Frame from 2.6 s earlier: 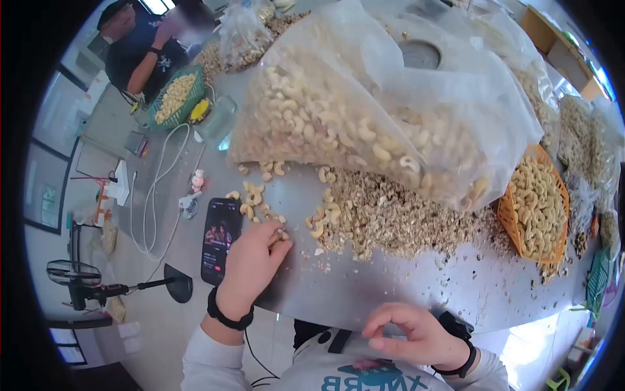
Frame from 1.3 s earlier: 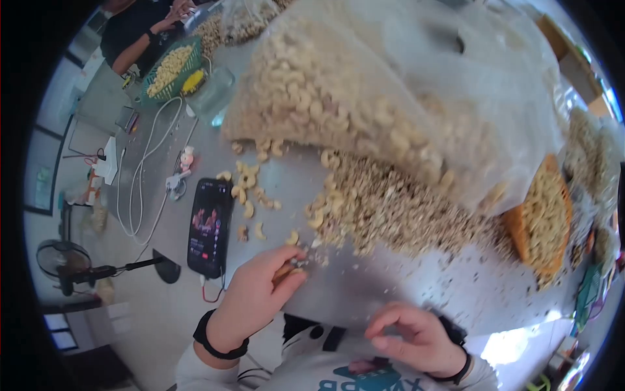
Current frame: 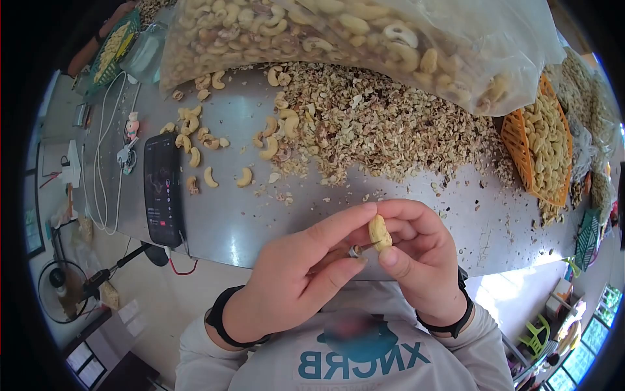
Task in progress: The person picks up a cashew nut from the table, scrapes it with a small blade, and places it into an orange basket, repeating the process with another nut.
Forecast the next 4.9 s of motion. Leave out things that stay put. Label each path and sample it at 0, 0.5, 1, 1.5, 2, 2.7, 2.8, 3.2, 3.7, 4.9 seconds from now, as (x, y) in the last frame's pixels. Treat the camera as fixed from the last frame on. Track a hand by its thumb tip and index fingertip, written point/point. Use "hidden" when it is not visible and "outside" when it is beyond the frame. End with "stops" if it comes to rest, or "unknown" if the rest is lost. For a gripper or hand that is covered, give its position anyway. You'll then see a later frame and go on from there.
small blade with wooden handle: (356, 251) (358, 251) (359, 252) (361, 257) (361, 252) (360, 245) (358, 245) (246, 178) (253, 186) (334, 258)
pale cashew nut: (379, 233) (382, 240) (386, 241) (389, 247) (389, 249) (393, 235) (386, 241) (403, 237) (385, 273) hidden
left hand: (356, 262)/(367, 205) (355, 261)/(373, 219) (353, 260)/(376, 219) (352, 266)/(376, 224) (345, 262)/(374, 230) (355, 257)/(373, 213) (355, 257)/(375, 214) (258, 195)/(252, 169) (259, 207)/(250, 191) (362, 282)/(363, 266)
right hand: (384, 255)/(377, 206) (391, 258)/(377, 212) (392, 261)/(379, 213) (395, 267)/(380, 218) (391, 263)/(379, 219) (407, 245)/(382, 214) (411, 244)/(383, 221) (423, 220)/(398, 224) (390, 246)/(375, 258) (385, 299)/(367, 287)

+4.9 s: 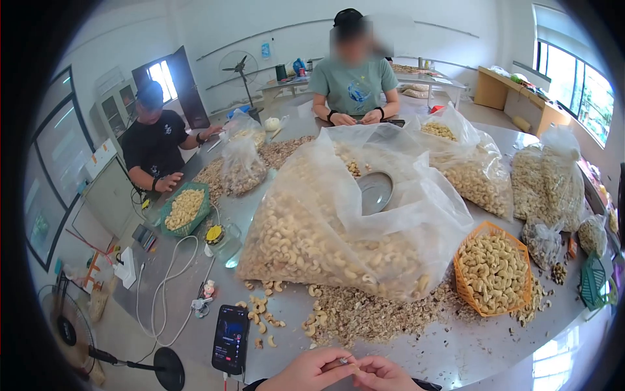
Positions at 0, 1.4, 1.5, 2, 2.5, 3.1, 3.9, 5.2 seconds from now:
small blade with wooden handle: (342, 362) (357, 368) (357, 367) (351, 363) (351, 365) (352, 364) (361, 374) (354, 374)
left hand: (352, 368)/(353, 366) (355, 372)/(364, 353) (355, 371)/(367, 352) (359, 371)/(362, 359) (356, 369)/(358, 359) (351, 371)/(357, 358) (355, 383)/(368, 358) (351, 381)/(366, 362)
right hand: (361, 374)/(354, 372) (372, 371)/(369, 366) (372, 372)/(370, 366) (367, 377)/(370, 367) (370, 376)/(374, 369) (366, 378)/(372, 369) (366, 380)/(374, 370) (367, 380)/(369, 371)

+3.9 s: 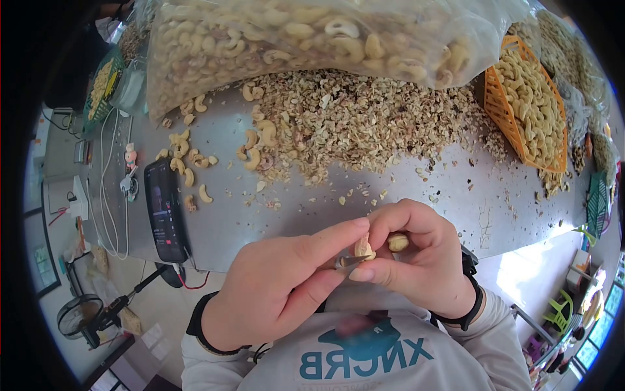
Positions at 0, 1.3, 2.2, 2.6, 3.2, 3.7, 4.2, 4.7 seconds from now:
small blade with wooden handle: (345, 261) (331, 260) (336, 254) (326, 241) (256, 188) (235, 149) (243, 149) (313, 255)
pale cashew nut: (364, 249) (358, 255) (358, 251) (362, 247) (349, 272) (343, 290) (359, 286) (348, 272)
pale split cashew nut: (253, 159) (253, 159) (253, 159) (253, 159) (253, 159) (277, 188) (305, 222) (337, 258)
left hand: (335, 277)/(357, 221) (327, 272)/(354, 230) (330, 276)/(349, 229) (318, 258)/(338, 223) (257, 203)/(248, 183) (240, 167)/(233, 141) (245, 167)/(238, 153) (313, 271)/(316, 252)
right hand: (357, 275)/(372, 246) (359, 272)/(362, 253) (373, 258)/(356, 237) (388, 244)/(364, 232) (360, 248)/(340, 262) (346, 271)/(315, 264) (349, 263)/(343, 274) (338, 246)/(329, 255)

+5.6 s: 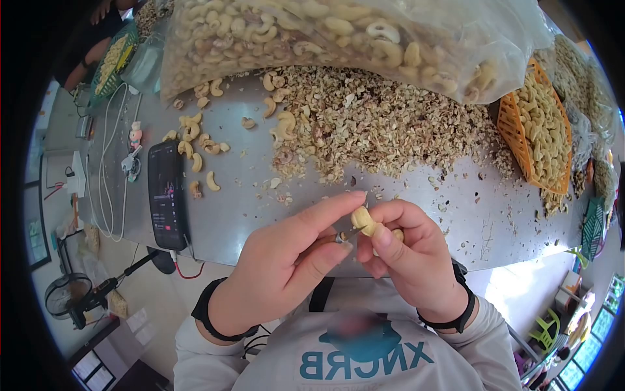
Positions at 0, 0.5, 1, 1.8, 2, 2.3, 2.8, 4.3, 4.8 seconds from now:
small blade with wooden handle: (340, 238) (338, 243) (322, 212) (344, 202) (349, 199) (350, 197) (348, 206) (346, 204) (342, 201)
pale split cashew nut: (363, 221) (362, 230) (402, 224) hidden hidden hidden hidden hidden hidden
left hand: (337, 252)/(351, 199) (331, 245)/(354, 208) (336, 227)/(340, 198) unknown
right hand: (380, 232)/(363, 224) (375, 247)/(361, 228) (424, 239)/(416, 224) (571, 198)/(566, 200) (571, 200)/(565, 201) (588, 204)/(583, 197) (583, 143)/(574, 135) (562, 170)/(568, 157) (575, 164)/(583, 155)

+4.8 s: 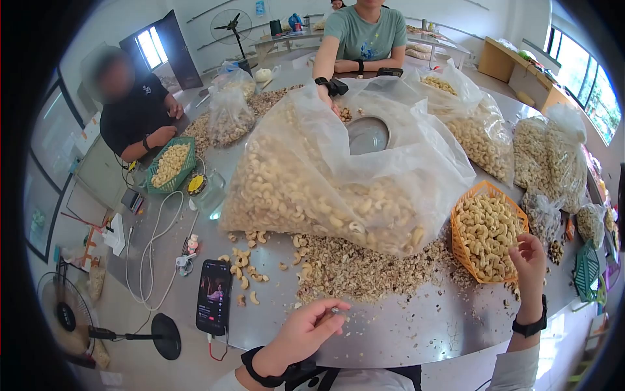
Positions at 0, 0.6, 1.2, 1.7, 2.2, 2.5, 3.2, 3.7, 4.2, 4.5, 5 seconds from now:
small blade with wooden handle: (334, 311) (356, 321) (376, 338) (370, 332) (366, 326) (365, 323) (358, 340) (362, 329) stops
cashew nut with skin patches: hidden (409, 310) (386, 325) (380, 330) (376, 322) (374, 321) (368, 337) (369, 329) (371, 323) (374, 329) (369, 331)
left hand: (340, 319)/(347, 308) (354, 331)/(363, 313) (371, 346)/(379, 312) (365, 340)/(379, 313) (358, 330)/(372, 310) (359, 332)/(370, 304) (352, 352)/(371, 320) (351, 335)/(364, 314) (358, 340)/(361, 304) (358, 346)/(367, 312) (350, 338)/(362, 315)
right hand: (512, 253)/(519, 241) (403, 332)/(408, 301) (382, 346)/(384, 317) (371, 344)/(381, 318) (362, 336)/(377, 309) (365, 336)/(377, 307) (360, 354)/(367, 325) (360, 344)/(365, 316) (368, 342)/(371, 309) (365, 349)/(371, 315) (358, 348)/(369, 317)

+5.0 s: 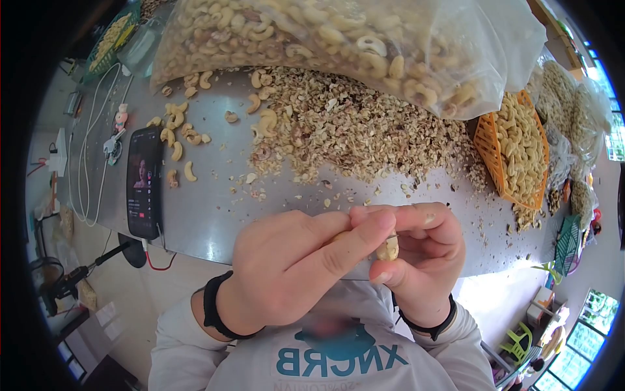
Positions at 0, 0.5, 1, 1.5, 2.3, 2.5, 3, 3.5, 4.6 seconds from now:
small blade with wooden handle: (368, 249) (365, 242) (355, 230) (359, 236) (362, 247) (363, 249) (347, 235) (348, 228) hidden
cashew nut with skin patches: (388, 247) (389, 230) (386, 227) (386, 225) (385, 247) (385, 251) (478, 230) hidden hidden
left hand: (344, 254)/(382, 215) (351, 253)/(375, 197) (339, 242)/(366, 195) (348, 245)/(373, 199) (349, 259)/(379, 210) (350, 259)/(383, 216) (340, 239)/(363, 214) (342, 233)/(360, 211) unknown
right hand: (364, 281)/(388, 218) (376, 267)/(389, 204) (403, 245)/(384, 205) (405, 228)/(384, 208) (399, 232)/(385, 217) (404, 231)/(385, 221) (492, 214)/(479, 208) (575, 179)/(569, 175) (521, 218)/(526, 213)

